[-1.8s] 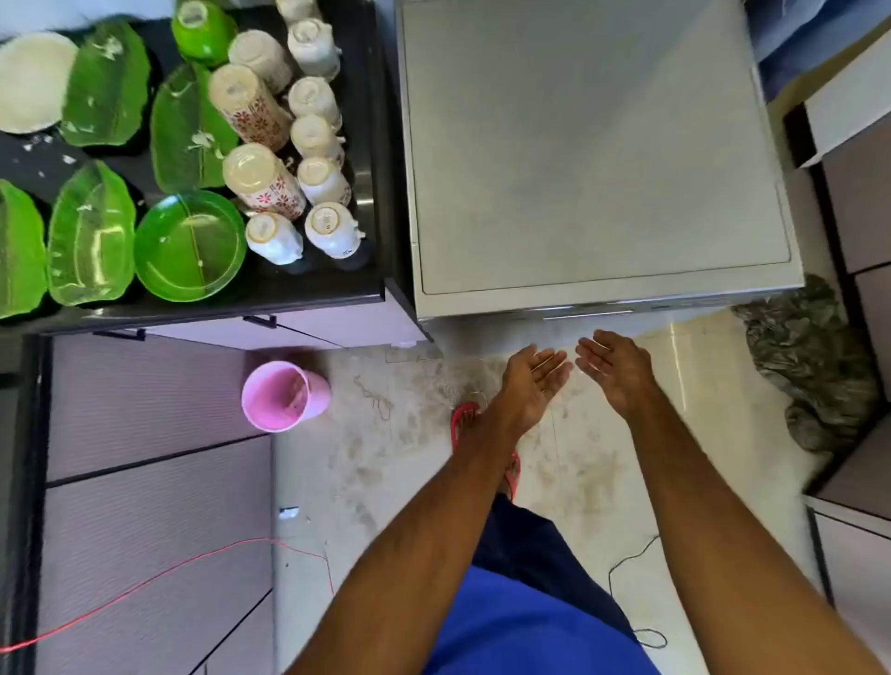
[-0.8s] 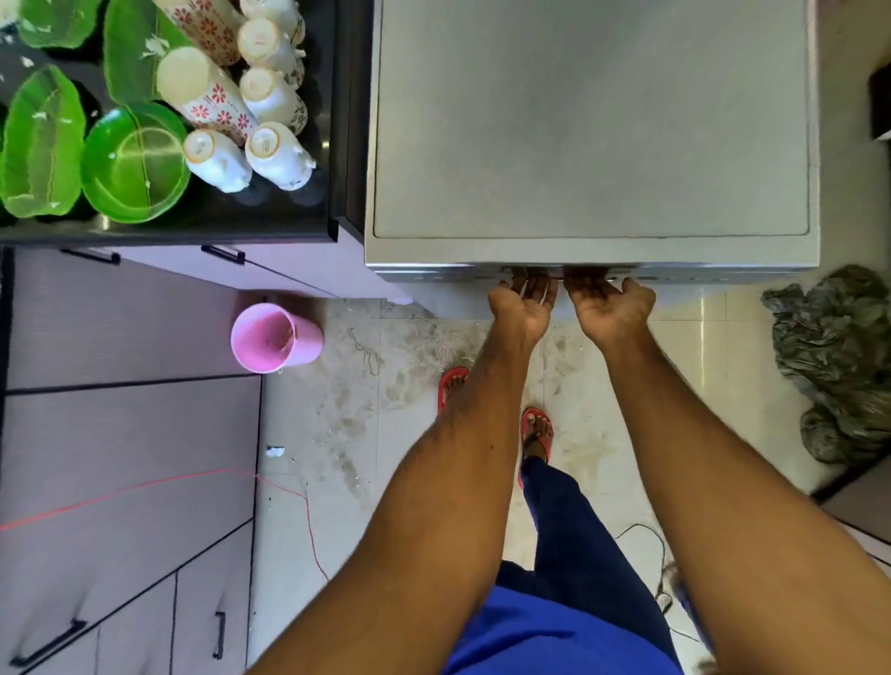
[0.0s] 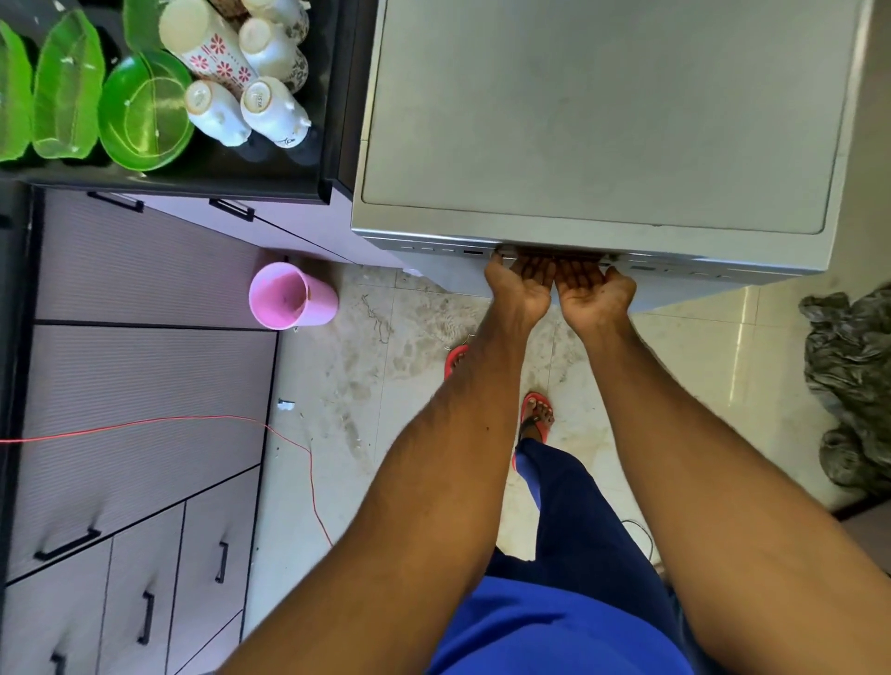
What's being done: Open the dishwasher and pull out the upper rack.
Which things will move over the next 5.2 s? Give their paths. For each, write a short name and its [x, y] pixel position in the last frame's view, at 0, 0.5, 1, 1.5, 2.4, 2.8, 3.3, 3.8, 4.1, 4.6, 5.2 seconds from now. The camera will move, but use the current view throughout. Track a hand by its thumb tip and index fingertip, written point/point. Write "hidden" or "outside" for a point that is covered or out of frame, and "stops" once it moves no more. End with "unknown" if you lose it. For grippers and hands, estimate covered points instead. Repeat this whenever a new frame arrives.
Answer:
dishwasher door: [578, 273] [568, 308] [559, 328] [548, 372] [528, 402] [530, 389] [533, 384] [525, 391] stops
left hand: [509, 244]/[536, 247] [499, 317]/[529, 309] [477, 341]/[515, 342] [488, 396]/[484, 404] [484, 496]/[486, 466] [486, 497]/[489, 476] [490, 492]/[491, 462] [475, 453]/[481, 435] [487, 341]/[492, 307] [475, 313]/[482, 272] [494, 289]/[507, 233]
right hand: [602, 265]/[580, 252] [573, 341]/[567, 325] [593, 343]/[574, 350] [542, 386]/[553, 369] [506, 488]/[519, 470] [497, 483]/[510, 475] [499, 478]/[512, 463] [500, 449]/[507, 432] [518, 345]/[526, 313] [555, 333]/[573, 307] [556, 296]/[573, 237]

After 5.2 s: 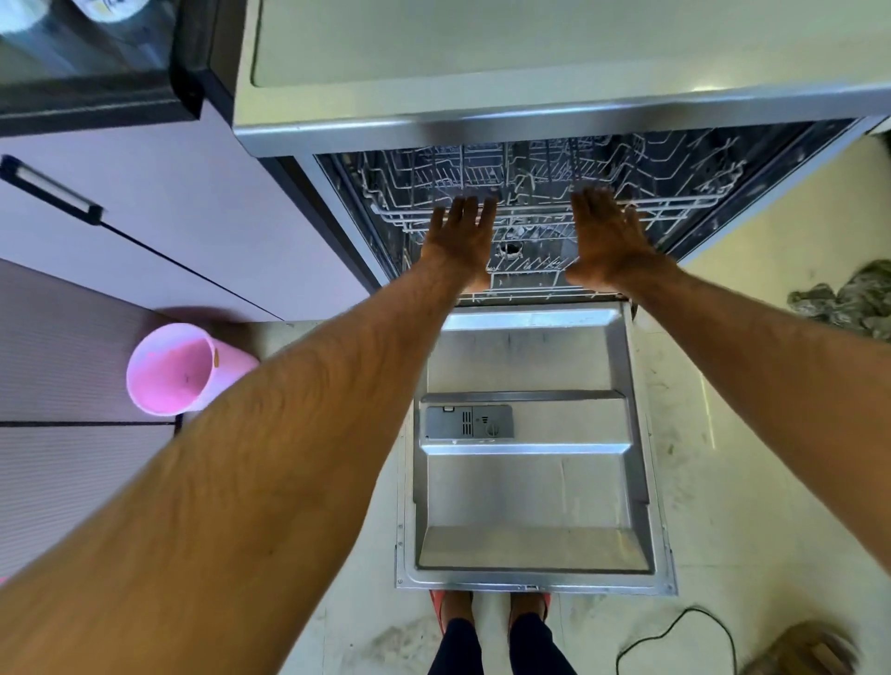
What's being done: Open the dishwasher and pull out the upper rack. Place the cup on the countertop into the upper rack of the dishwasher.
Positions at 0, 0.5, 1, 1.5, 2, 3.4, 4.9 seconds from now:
upper wire dishwasher rack: [546, 188] [547, 187] [553, 219] [561, 299] [564, 368] stops
small white teacup: [17, 13] [17, 13] [17, 13] [17, 13] [17, 13] [17, 13] [57, 7]
small white teacup with dark print: [111, 8] [111, 8] [111, 8] [111, 8] [111, 8] [111, 8] [54, 4]
left hand: [479, 278]/[488, 191] [472, 280]/[490, 192] [477, 312]/[486, 289] [481, 479]/[494, 465] [479, 586]/[499, 564] outside outside
right hand: [569, 273]/[578, 188] [572, 276]/[568, 188] [571, 300]/[567, 305] [587, 470]/[577, 468] [592, 580]/[586, 581] outside outside

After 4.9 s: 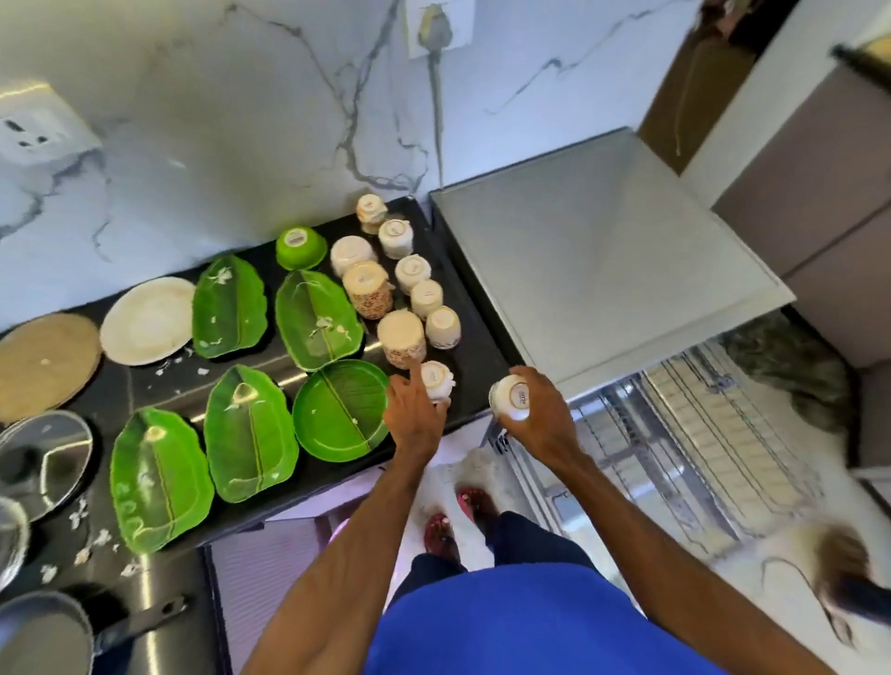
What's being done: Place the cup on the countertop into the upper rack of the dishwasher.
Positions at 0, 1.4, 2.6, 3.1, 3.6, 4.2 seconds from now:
small white teacup: [436, 380] [621, 417] [601, 391] [596, 398] stops
small white teacup with dark print: [511, 398] [648, 454] [631, 424] [624, 423] [599, 415] [599, 424]
left hand: [450, 405]/[413, 364] [627, 432]/[606, 403] [604, 420]/[600, 400] [587, 429]/[592, 403] [568, 428]/[569, 407] [564, 429]/[569, 414]
right hand: [496, 415]/[513, 373] [633, 460]/[659, 439] [618, 430]/[638, 409] [611, 429]/[631, 408] [591, 424]/[600, 396] [588, 438]/[613, 416]

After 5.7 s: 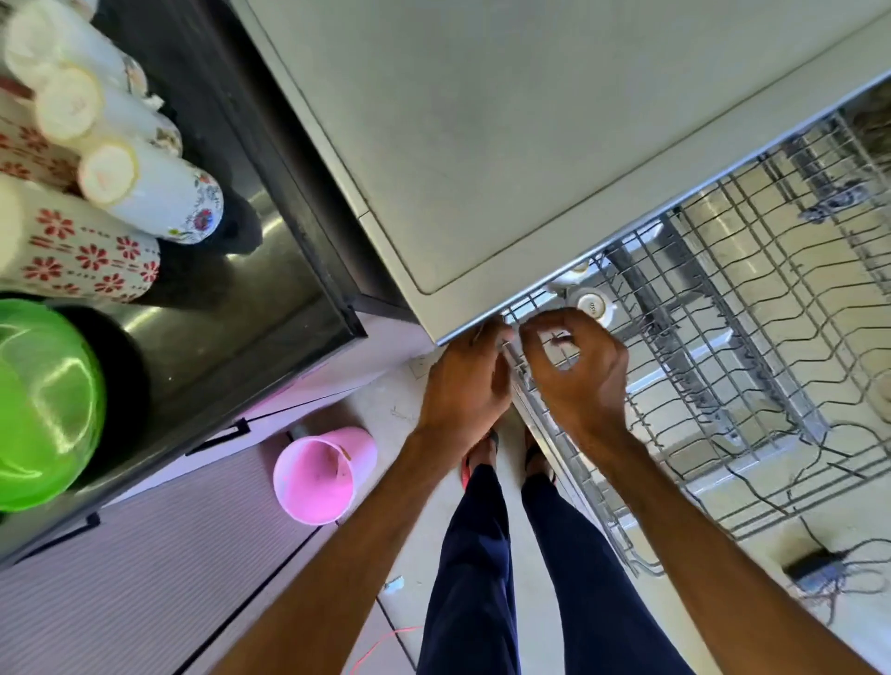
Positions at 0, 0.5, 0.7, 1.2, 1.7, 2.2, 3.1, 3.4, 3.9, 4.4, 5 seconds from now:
white teacup with colourful flower print: [150, 189] [150, 189] [150, 189] [152, 187] [177, 208] [206, 182] [657, 264] [730, 382] [699, 393] [700, 389] [681, 393]
white teacup with tan base ring: [100, 114] [100, 114] [100, 114] [100, 114] [100, 114] [131, 98] [515, 279] [630, 386] [605, 354] [609, 356] [606, 346]
left hand: [503, 360]/[513, 334] [235, 386]/[247, 360] [70, 340]/[63, 313] [68, 246]/outside [91, 250]/outside [106, 99]/outside [577, 341]/[491, 206] [666, 433]/[639, 361] [638, 375]/[606, 329] [650, 365]/[612, 326] [654, 361]/[589, 329]
right hand: [531, 327]/[533, 320] [270, 316]/[281, 323] [153, 263]/[152, 237] [104, 246]/[118, 137] [130, 253]/[150, 156] [153, 229]/[185, 133] [587, 298]/[706, 227] [693, 397]/[781, 376] [673, 407]/[731, 383] [678, 402]/[734, 379] [662, 404]/[706, 382]

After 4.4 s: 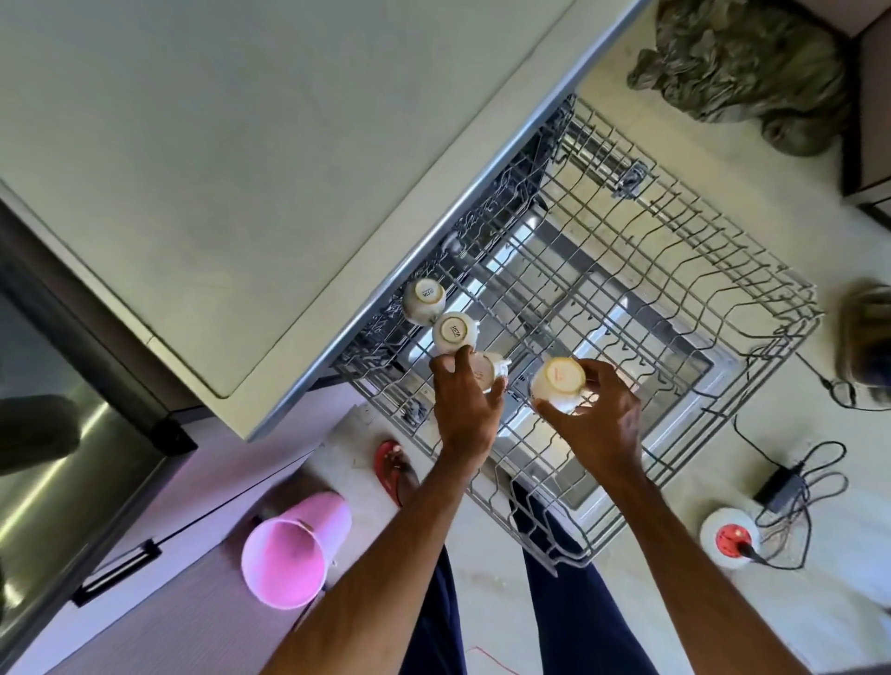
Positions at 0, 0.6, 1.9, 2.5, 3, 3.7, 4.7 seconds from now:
small white teacup with dark print: [454, 333] [454, 333] [454, 333] [454, 333] [454, 333] [454, 333] [461, 316]
white teacup with colourful flower print: [558, 383] [549, 389] [552, 400] [559, 395] [565, 397] [554, 397] [532, 383]
white teacup with tan base ring: [486, 370] [484, 361] [505, 345] [511, 339] [517, 336] [511, 353] [499, 352]
left hand: [510, 374]/[470, 346] [516, 368]/[455, 354] [522, 354]/[506, 325] [521, 364]/[489, 298] [516, 355]/[502, 307] [513, 371]/[499, 338] [457, 342]/[459, 288]
right hand: [537, 403]/[578, 368] [529, 407]/[561, 375] [533, 420]/[563, 385] [542, 414]/[571, 380] [546, 417]/[577, 384] [537, 418]/[567, 384] [513, 405]/[545, 368]

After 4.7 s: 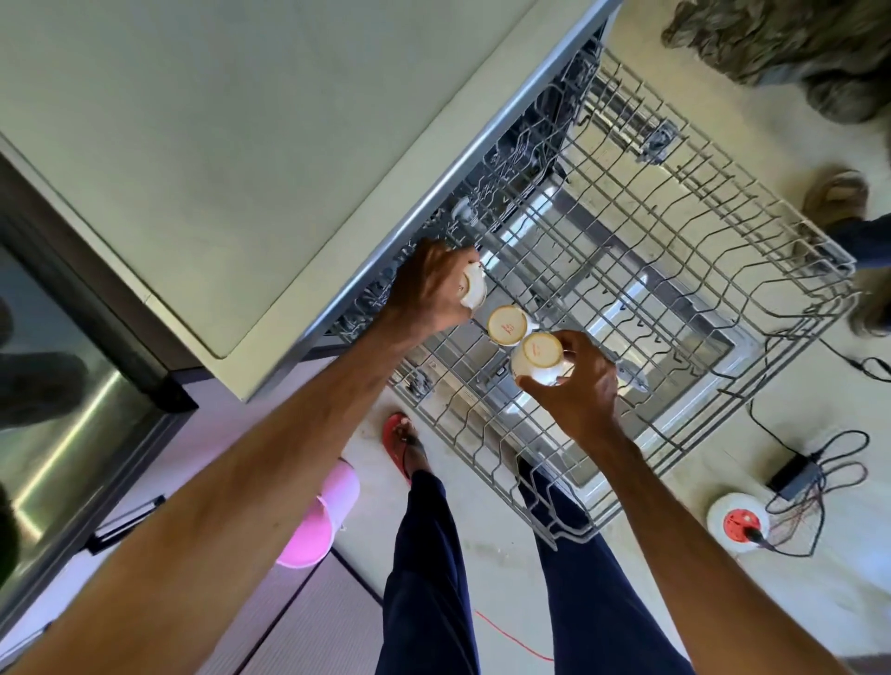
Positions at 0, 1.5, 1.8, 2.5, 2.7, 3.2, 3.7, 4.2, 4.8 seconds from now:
white teacup with colourful flower print: [540, 356] [539, 350] [545, 346] [586, 365] [577, 367] [546, 358] stops
right hand: [519, 378]/[554, 342] [519, 372]/[554, 334] [525, 367]/[557, 332] [563, 387]/[598, 352] [556, 389]/[590, 354] [535, 380]/[557, 339] [539, 382]/[557, 335] [500, 410]/[517, 377] outside

